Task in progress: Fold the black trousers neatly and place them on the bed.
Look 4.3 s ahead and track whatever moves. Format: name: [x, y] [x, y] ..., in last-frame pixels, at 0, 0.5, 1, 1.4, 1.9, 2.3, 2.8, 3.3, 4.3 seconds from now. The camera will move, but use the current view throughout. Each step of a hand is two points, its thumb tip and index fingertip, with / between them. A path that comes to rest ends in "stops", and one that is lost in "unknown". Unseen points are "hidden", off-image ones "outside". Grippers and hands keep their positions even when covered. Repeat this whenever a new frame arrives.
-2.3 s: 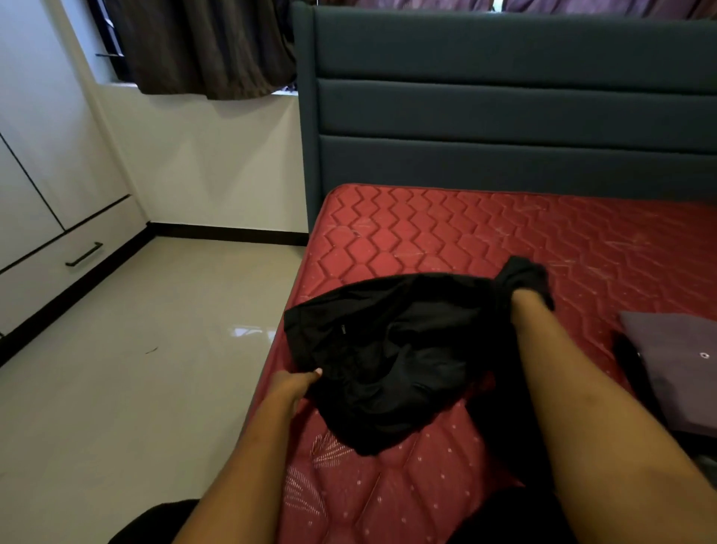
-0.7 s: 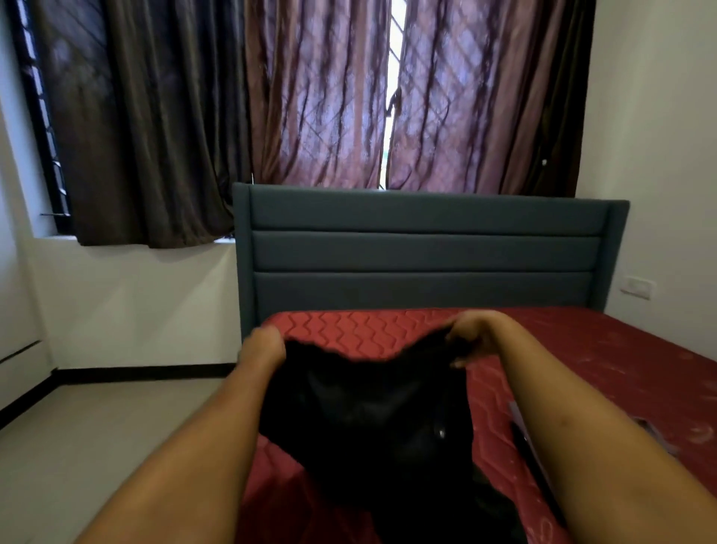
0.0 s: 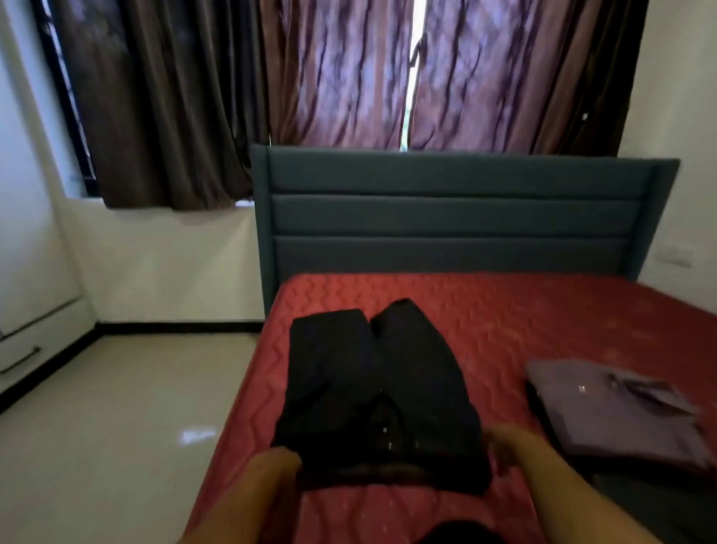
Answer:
left hand: [317, 467]/[305, 446] [312, 479]/[324, 455] [365, 415]/[357, 414] [362, 445]/[362, 445] [350, 460]/[353, 447] [347, 428]/[367, 413] [380, 425]/[376, 410] [382, 448]/[388, 430] [370, 414]/[371, 412]
right hand: [488, 429]/[490, 417] [408, 473]/[393, 459] [399, 478]/[384, 462] [394, 482]/[388, 457] [388, 451]/[381, 444] [386, 418]/[386, 416] [383, 428]/[383, 423] [406, 455]/[401, 462] [384, 416]/[379, 414]

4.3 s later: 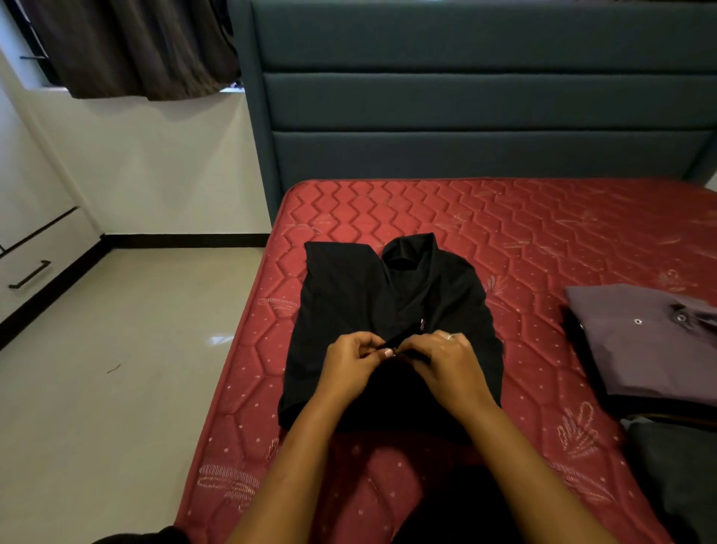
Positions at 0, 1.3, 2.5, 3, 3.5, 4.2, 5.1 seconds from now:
black trousers: [392, 325] [386, 382] [394, 384] [399, 388] [401, 385] [394, 388] [391, 396]
left hand: [386, 349]/[387, 347] [357, 371]/[371, 352] [398, 355]/[408, 346] [394, 354]/[408, 338] [394, 347]/[407, 326] [387, 340]/[401, 331] [383, 351]/[401, 330]
right hand: [402, 354]/[397, 351] [433, 369]/[416, 357] [425, 362]/[425, 352] [426, 358]/[422, 340] [427, 348]/[427, 335] [423, 346]/[429, 326] [428, 351]/[431, 329]

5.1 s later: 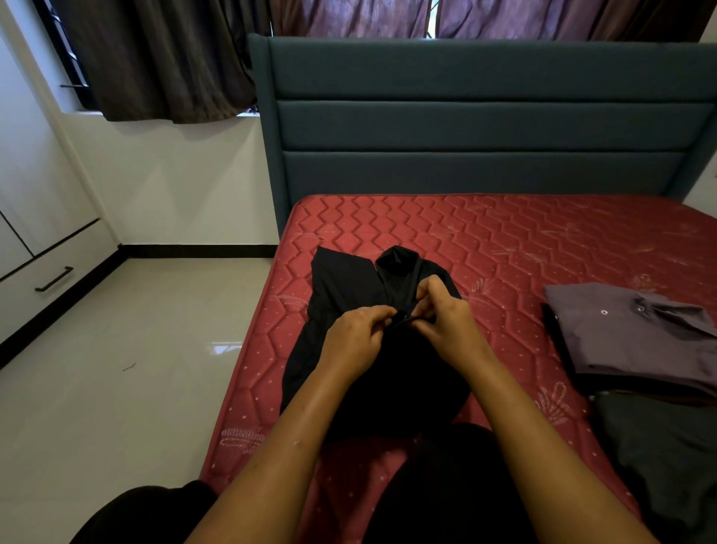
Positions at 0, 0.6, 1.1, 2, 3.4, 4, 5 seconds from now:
black trousers: [387, 357] [388, 352] [383, 336] [367, 350] [372, 103] [376, 226] [369, 333]
left hand: [380, 321]/[395, 306] [385, 348]/[379, 316] [324, 286]/[337, 255] [273, 379]/[266, 396] [274, 20]/outside [289, 253]/[297, 244] [289, 404]/[301, 383]
right hand: [416, 322]/[418, 302] [422, 299]/[412, 292] [378, 376]/[386, 335] [471, 323]/[463, 308] outside [485, 269]/[466, 253] [485, 368]/[459, 361]

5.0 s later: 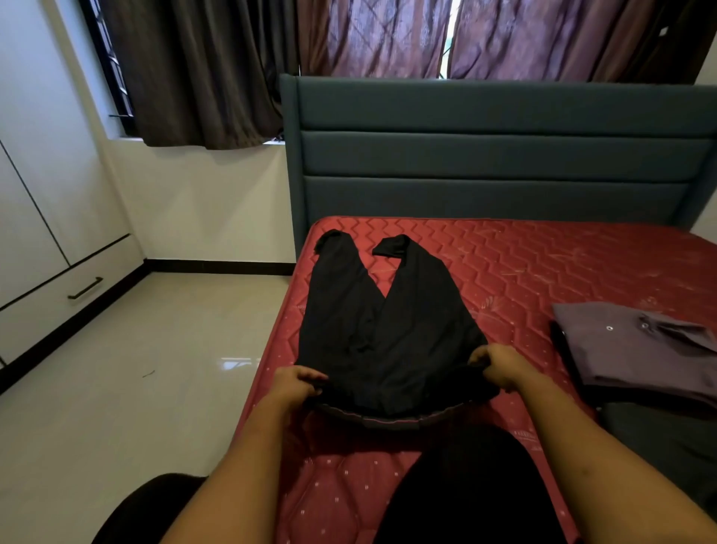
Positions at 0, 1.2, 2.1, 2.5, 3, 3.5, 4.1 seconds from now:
black trousers: [387, 337] [387, 329] [364, 339] [354, 332] [345, 336] [315, 346] [304, 278]
left hand: [311, 399]/[322, 381] [377, 348]/[371, 353] [325, 401]/[328, 415] [323, 362]/[333, 386] [307, 419]/[305, 367] [268, 288]/[295, 281] [171, 112]/[205, 95]
right hand: [495, 372]/[470, 365] [408, 337]/[402, 316] [348, 391]/[341, 378] [320, 400]/[312, 381] [330, 381]/[305, 362] [320, 333]/[312, 329] [377, 308]/[380, 306]

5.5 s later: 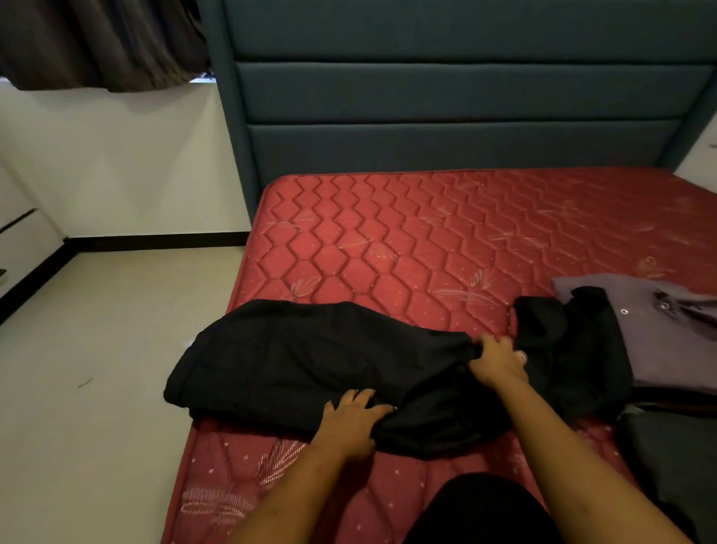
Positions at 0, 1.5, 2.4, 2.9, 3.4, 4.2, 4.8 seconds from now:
black trousers: [392, 372] [390, 370] [388, 378] [429, 383] [440, 385] [456, 382] [462, 383]
left hand: [378, 439]/[392, 403] [286, 334]/[277, 340] [461, 377]/[468, 367] [508, 408]/[504, 374] [578, 386]/[576, 377] [621, 372]/[616, 365] [607, 373]/[622, 334]
right hand: [477, 362]/[483, 343] [432, 399]/[390, 359] [579, 373]/[615, 369] [710, 437]/outside outside outside outside

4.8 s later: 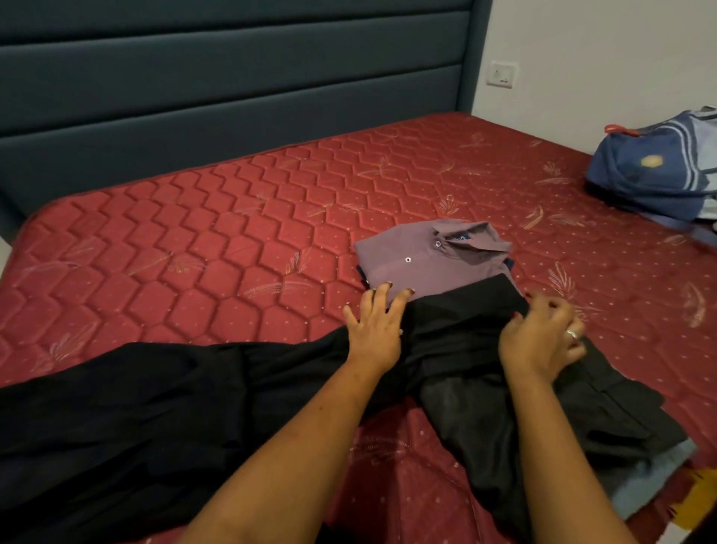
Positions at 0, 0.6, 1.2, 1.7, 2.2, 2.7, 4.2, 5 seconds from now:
black trousers: [252, 398] [218, 410] [137, 455] [219, 415] [169, 433] [159, 432] [223, 413] [227, 408]
left hand: [393, 328]/[397, 287] outside outside outside outside outside [64, 460]/[40, 431] [317, 383]/[314, 360]
right hand: [508, 322]/[519, 297] [122, 450]/[113, 414] [155, 431]/[164, 386] [247, 369]/[243, 339] [148, 450]/[150, 389] [41, 495]/[67, 422] [245, 400]/[256, 361] [469, 322]/[486, 325]

